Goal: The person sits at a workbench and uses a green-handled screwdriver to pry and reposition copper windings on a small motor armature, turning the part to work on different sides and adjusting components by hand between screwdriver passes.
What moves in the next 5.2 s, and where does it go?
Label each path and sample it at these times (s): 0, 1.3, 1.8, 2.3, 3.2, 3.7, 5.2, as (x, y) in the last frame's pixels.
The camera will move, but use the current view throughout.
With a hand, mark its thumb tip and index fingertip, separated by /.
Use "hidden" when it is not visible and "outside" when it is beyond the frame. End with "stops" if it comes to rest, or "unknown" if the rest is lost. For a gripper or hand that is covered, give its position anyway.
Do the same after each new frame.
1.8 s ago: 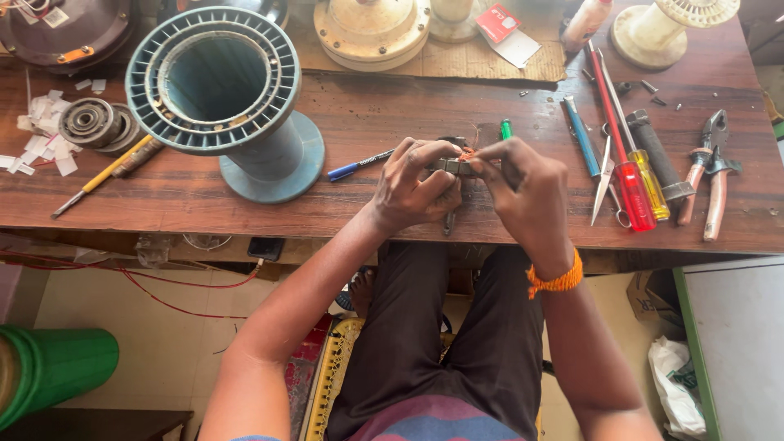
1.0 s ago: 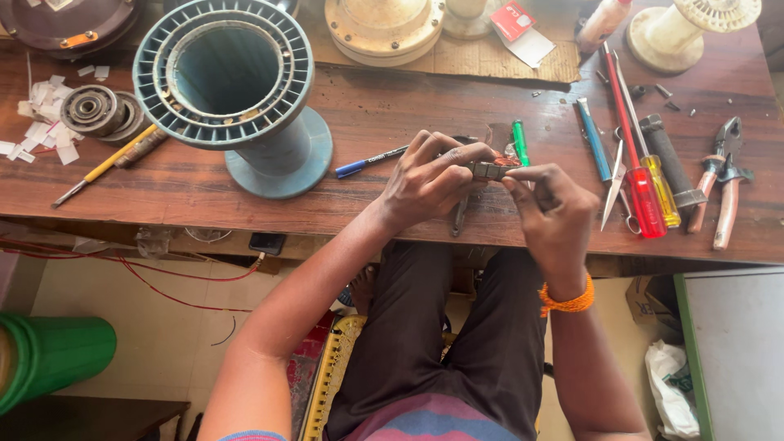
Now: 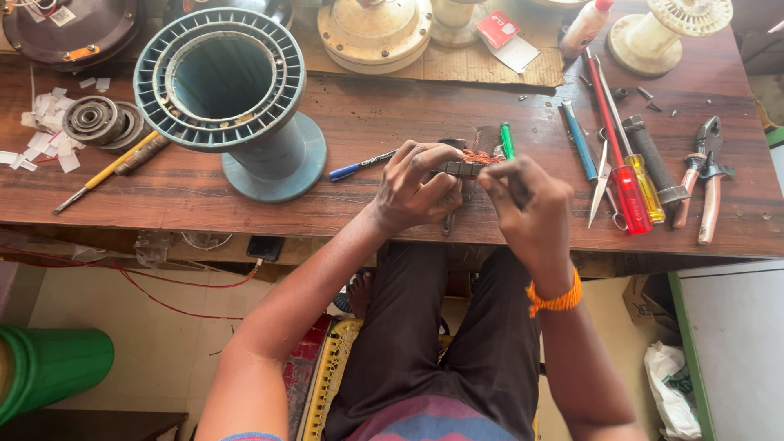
left hand: (460, 179)/(442, 183) (464, 187)/(474, 188) (453, 181)/(441, 182) (460, 181)/(447, 183) (464, 191)/(468, 189) (462, 184)/(447, 183) (471, 194)/(479, 190)
right hand: (485, 177)/(490, 174) (476, 208)/(481, 209) (479, 157)/(482, 152) (482, 144)/(488, 138) (478, 207)/(484, 205) (464, 162)/(474, 153) (476, 204)/(484, 209)

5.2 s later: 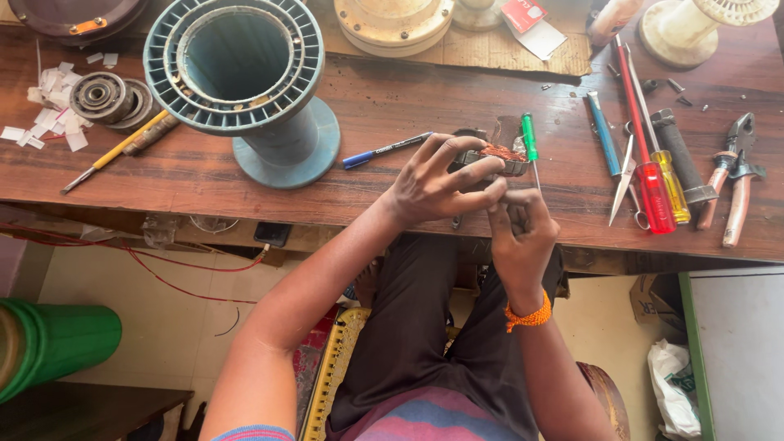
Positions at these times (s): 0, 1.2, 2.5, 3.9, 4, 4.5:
left hand: (488, 187)/(497, 183) (486, 183)/(480, 183) (484, 183)/(472, 165) (477, 187)/(472, 184) (475, 186)/(488, 187) (471, 180)/(460, 179)
right hand: (492, 197)/(500, 202) (510, 214)/(516, 208) (517, 149)/(520, 144) (497, 196)/(505, 191) (493, 199)/(501, 195) (504, 179)/(510, 174)

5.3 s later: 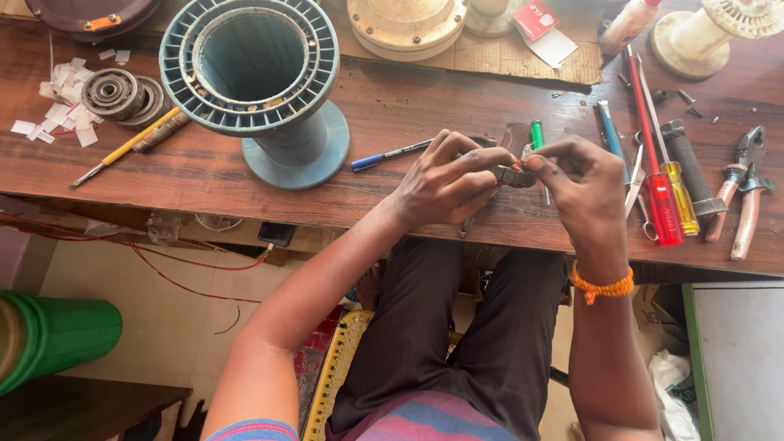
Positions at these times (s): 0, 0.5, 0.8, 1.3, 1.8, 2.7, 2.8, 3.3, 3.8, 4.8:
round motor armature with copper windings: (500, 172) (499, 173) (498, 172) (495, 169) (475, 167) (493, 159) stops
left hand: (490, 189)/(490, 178) (490, 181)/(491, 172) (490, 185)/(496, 170) (481, 189)/(495, 175) (447, 178)/(475, 179) unknown
right hand: (527, 158)/(531, 152) (515, 191)/(522, 192) (498, 195)/(502, 192) (487, 210)/(486, 201) (505, 308)/(511, 307) (563, 325)/(559, 333) (587, 334)/(577, 341) (584, 367)/(585, 374) outside outside

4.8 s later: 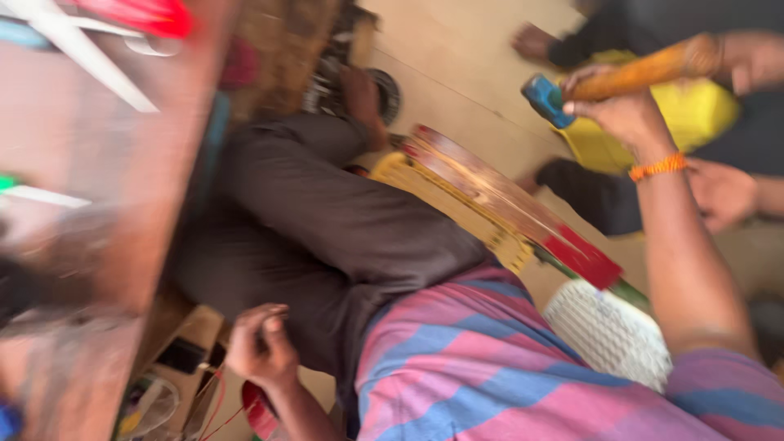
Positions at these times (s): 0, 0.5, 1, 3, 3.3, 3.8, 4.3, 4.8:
blue-headed hammer with wooden handle: (612, 81) outside hidden hidden hidden hidden hidden hidden
left hand: (273, 309)/(276, 308) (310, 323)/(311, 325) (318, 291)/(311, 292) (339, 250)/(331, 238) (352, 300)/(344, 297) (335, 316)/(321, 321) (255, 332)/(253, 331) (263, 323)/(262, 325)
right hand: (554, 105)/(560, 83) outside outside (321, 135)/(324, 140) (375, 140)/(376, 146) (241, 183)/(265, 159) (194, 186)/(207, 182) (7, 72)/outside

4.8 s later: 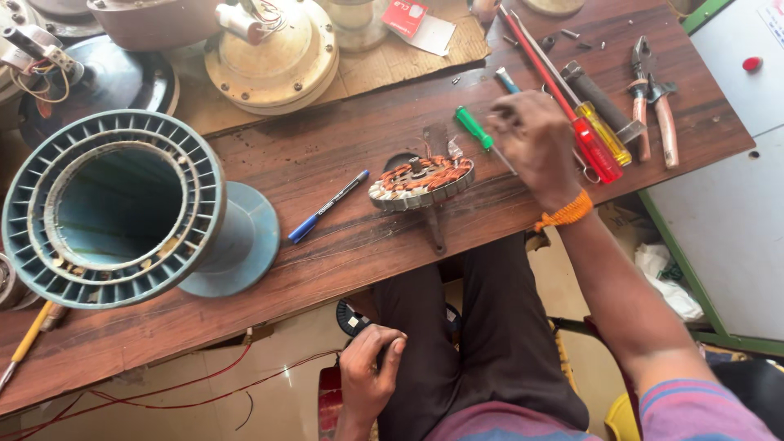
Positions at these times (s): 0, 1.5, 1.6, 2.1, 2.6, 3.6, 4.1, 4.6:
round motor armature with copper windings: (421, 183) (428, 182) (428, 182) (432, 184) (427, 186) (436, 178) stops
small green-handled screwdriver: (483, 135) (528, 153) (525, 158) (507, 145) (497, 148) (526, 195) (522, 207) (531, 209)
left hand: (400, 337)/(398, 338) (462, 194)/(429, 157) (459, 192)/(432, 159) (452, 197)/(439, 169) (455, 195)/(439, 168) (455, 203)/(442, 168) (454, 196)/(445, 167) (456, 190)/(444, 161)
right hand: (485, 125)/(492, 112) (502, 170)/(518, 117) (498, 175)/(509, 122) (470, 164)/(467, 148) (461, 171)/(456, 154) (474, 195)/(482, 185) (472, 200)/(479, 195) (486, 193)/(495, 190)

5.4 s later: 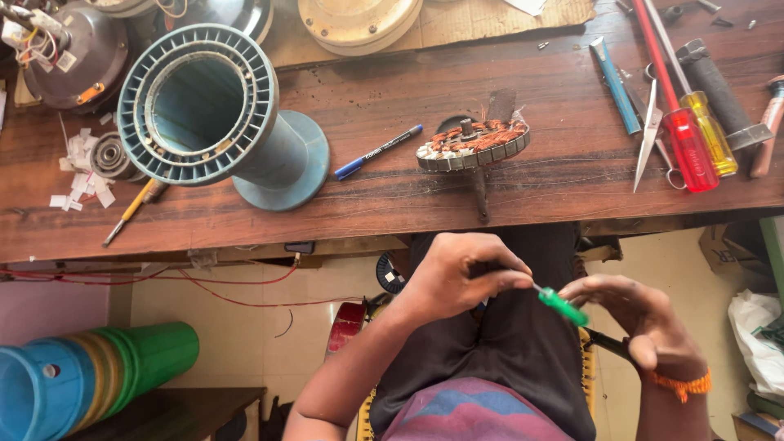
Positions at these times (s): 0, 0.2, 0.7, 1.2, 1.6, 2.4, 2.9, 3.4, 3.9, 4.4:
small green-handled screwdriver: (555, 301) (540, 293) (481, 204) (479, 207) (473, 203) (468, 206) (472, 194) (479, 186) (495, 179) (482, 186)
left hand: (523, 284)/(522, 274) (528, 271)/(523, 259) (462, 181)/(459, 138) (467, 188)/(457, 143) (467, 186)/(457, 142) (471, 192)/(463, 135) (479, 185)/(476, 129) (482, 167)/(479, 128) (484, 169)/(484, 124) (471, 177)/(478, 135)
right hand: (615, 346)/(574, 280) (544, 297)/(518, 266) (483, 216)/(478, 190) (479, 220)/(473, 197) (478, 211)/(467, 194) (475, 207)/(448, 203) (475, 198)/(457, 207) (486, 186)/(472, 206) (502, 180)/(491, 200) (483, 197)/(469, 205)

